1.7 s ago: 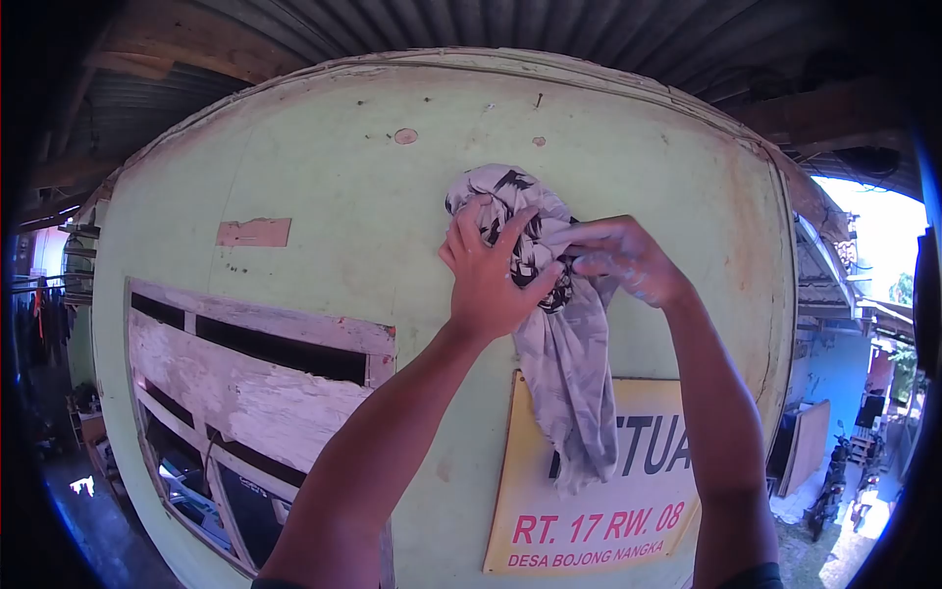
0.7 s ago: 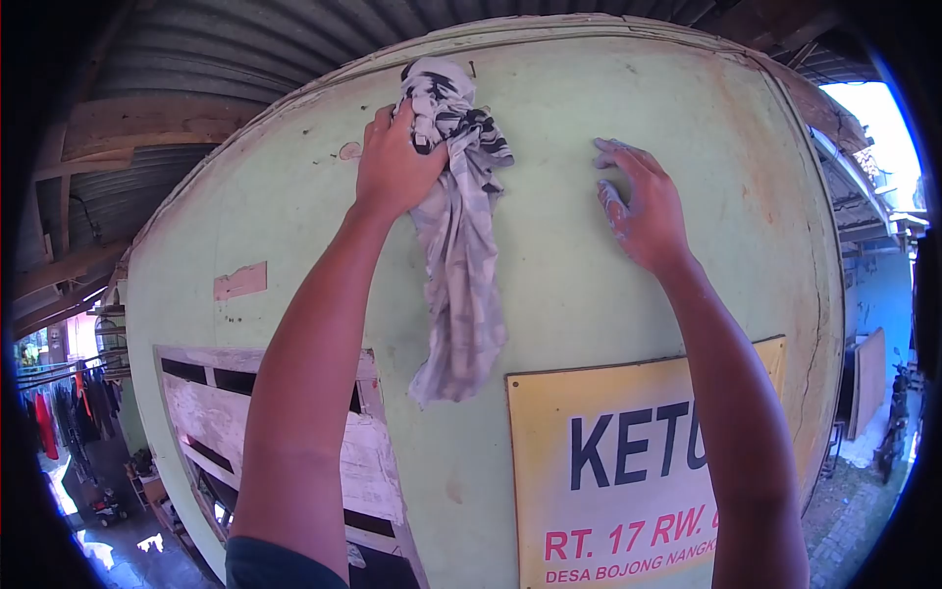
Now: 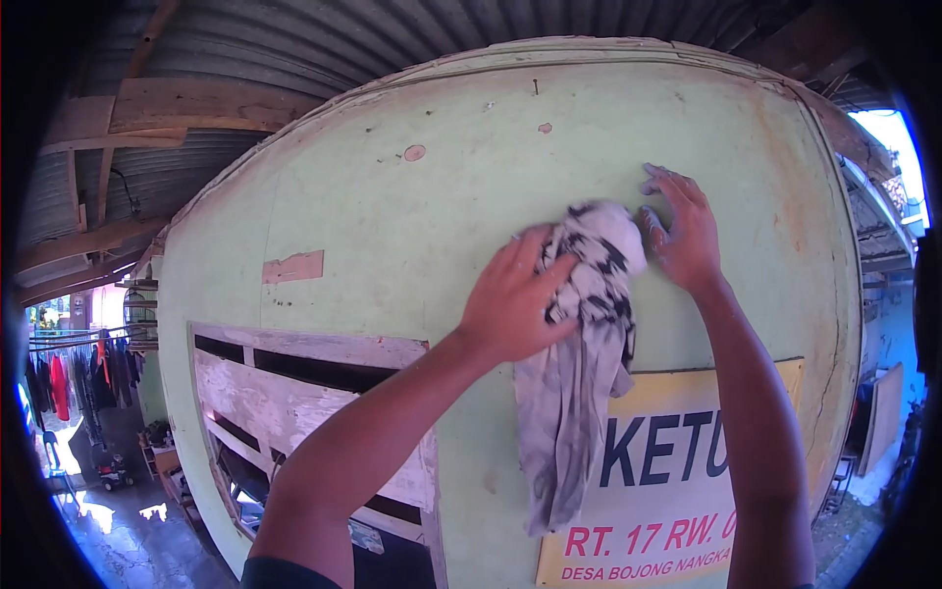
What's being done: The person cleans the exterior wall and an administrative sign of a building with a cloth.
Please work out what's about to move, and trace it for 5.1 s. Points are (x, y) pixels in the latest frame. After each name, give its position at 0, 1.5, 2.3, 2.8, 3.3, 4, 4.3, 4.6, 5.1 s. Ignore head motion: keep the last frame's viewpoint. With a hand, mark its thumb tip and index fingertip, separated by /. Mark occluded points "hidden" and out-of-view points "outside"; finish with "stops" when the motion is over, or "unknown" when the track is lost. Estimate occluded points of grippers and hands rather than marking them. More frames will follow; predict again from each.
black and white patterned cloth: (577, 346) (497, 188) (555, 136) (535, 219) (544, 211) (638, 363) (684, 300) (643, 247) (722, 183)
left hand: (567, 317)/(566, 255) (501, 121)/(504, 86) (603, 171)/(631, 141) (594, 86)/(573, 76) (573, 69)/(543, 57) (733, 150)/(720, 136) (625, 170)/(610, 138) (609, 197)/(603, 160) (611, 202)/(606, 175)
right hand: (654, 215)/(652, 182) (649, 218)/(653, 193) (648, 220)/(655, 194) (652, 219)/(658, 194) (650, 222)/(659, 194) (672, 203)/(725, 158) (680, 182)/(678, 139) (606, 96)/(611, 70) (705, 93)/(722, 77)

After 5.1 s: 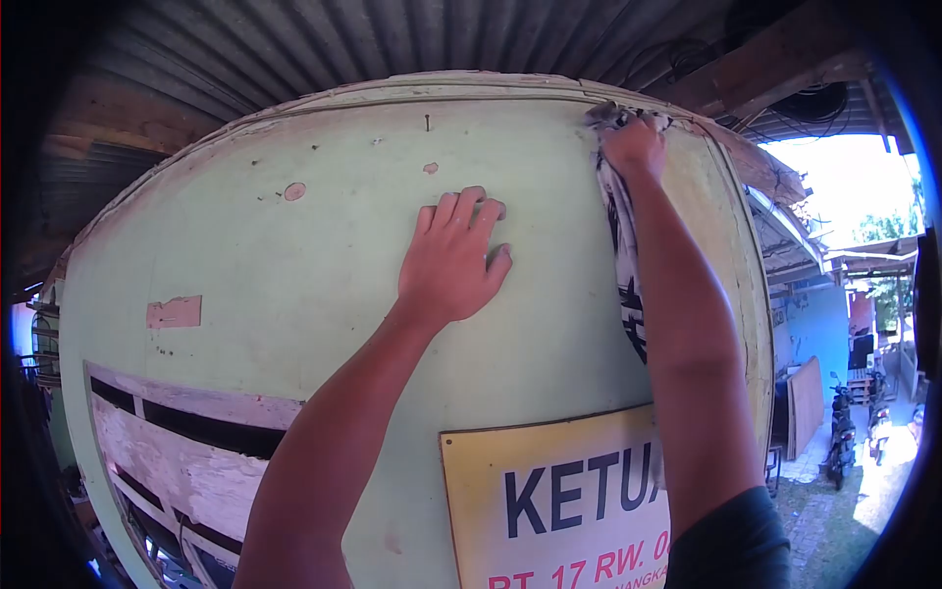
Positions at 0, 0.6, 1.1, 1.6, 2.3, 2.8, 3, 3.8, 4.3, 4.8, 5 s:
black and white patterned cloth: (618, 221) (625, 297) (611, 412) (545, 446) (416, 518) (378, 436) (311, 444) (432, 434) (272, 349) (284, 392) (312, 414)
left hand: (496, 248)/(492, 218) (496, 258)/(494, 227) (501, 307)/(501, 256) (482, 379)/(487, 324) (416, 394)/(363, 346) (340, 331)/(331, 292) (241, 305)/(216, 275) (421, 272)/(422, 217) (285, 206)/(267, 171) (304, 262)/(278, 217) (364, 303)/(338, 251)
right hand: (608, 131)/(628, 115) (689, 172)/(702, 151) (574, 327)/(557, 275) (535, 298)/(539, 242) (414, 403)/(396, 334) (449, 361)/(440, 312) (439, 366)/(434, 319) (451, 385)/(441, 328) (427, 375)/(429, 325) stops

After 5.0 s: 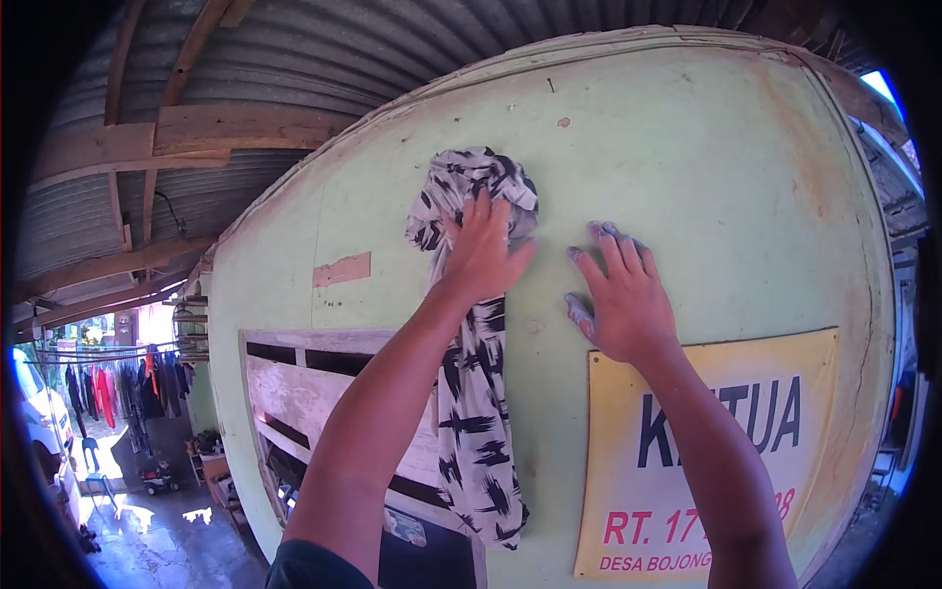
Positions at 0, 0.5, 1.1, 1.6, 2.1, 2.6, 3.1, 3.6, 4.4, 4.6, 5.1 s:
black and white patterned cloth: (474, 339) (446, 346) (481, 286) (512, 264) (491, 243) (442, 297) (401, 279) (432, 316) (441, 346) (449, 348) (475, 377)
left hand: (521, 240)/(494, 199) (436, 222)/(419, 215) (503, 142)/(494, 114) (469, 118)/(454, 111) (504, 105)/(493, 92) (416, 157)/(411, 142) (402, 152)/(389, 144) (407, 209)/(396, 187) (425, 254)/(404, 211) (437, 246)/(414, 205) (457, 285)/(444, 262)
right hand: (576, 299)/(583, 255) (581, 297)/(586, 252) (579, 298)/(586, 255) (597, 299)/(587, 255) (579, 295)/(586, 251) stops

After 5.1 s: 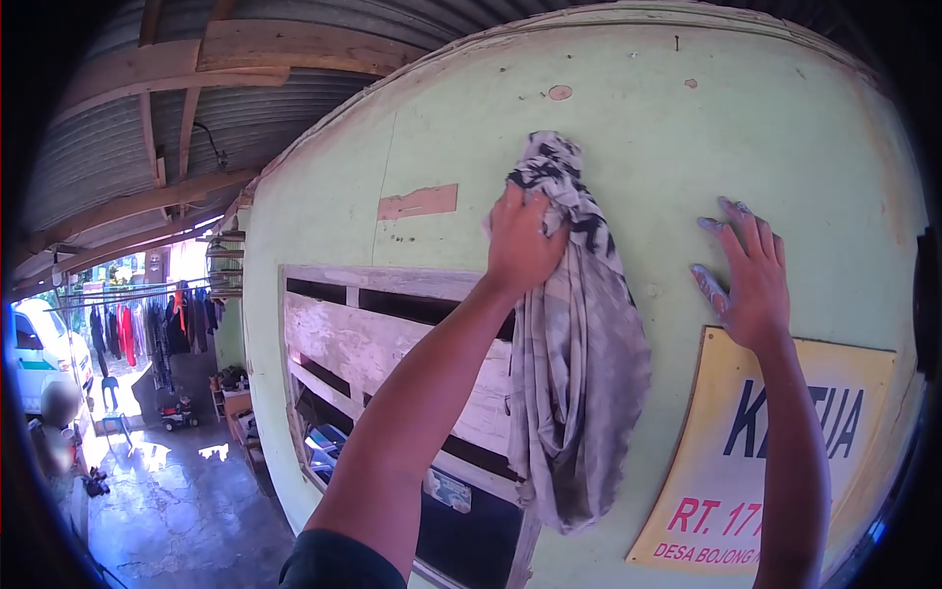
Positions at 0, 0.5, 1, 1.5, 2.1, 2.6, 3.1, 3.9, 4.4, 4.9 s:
black and white patterned cloth: (574, 339) (470, 332) (526, 374) (428, 379) (524, 352) (435, 378) (478, 357) (458, 343) (551, 362) (661, 461)
left hand: (566, 232)/(555, 205) (429, 227)/(433, 216) (521, 291)/(529, 256) (397, 271)/(390, 261) (533, 275)/(539, 241) (381, 255)/(378, 247) (536, 231)/(507, 216) (448, 193)/(430, 189) (589, 252)/(582, 230) (698, 388)/(688, 364)

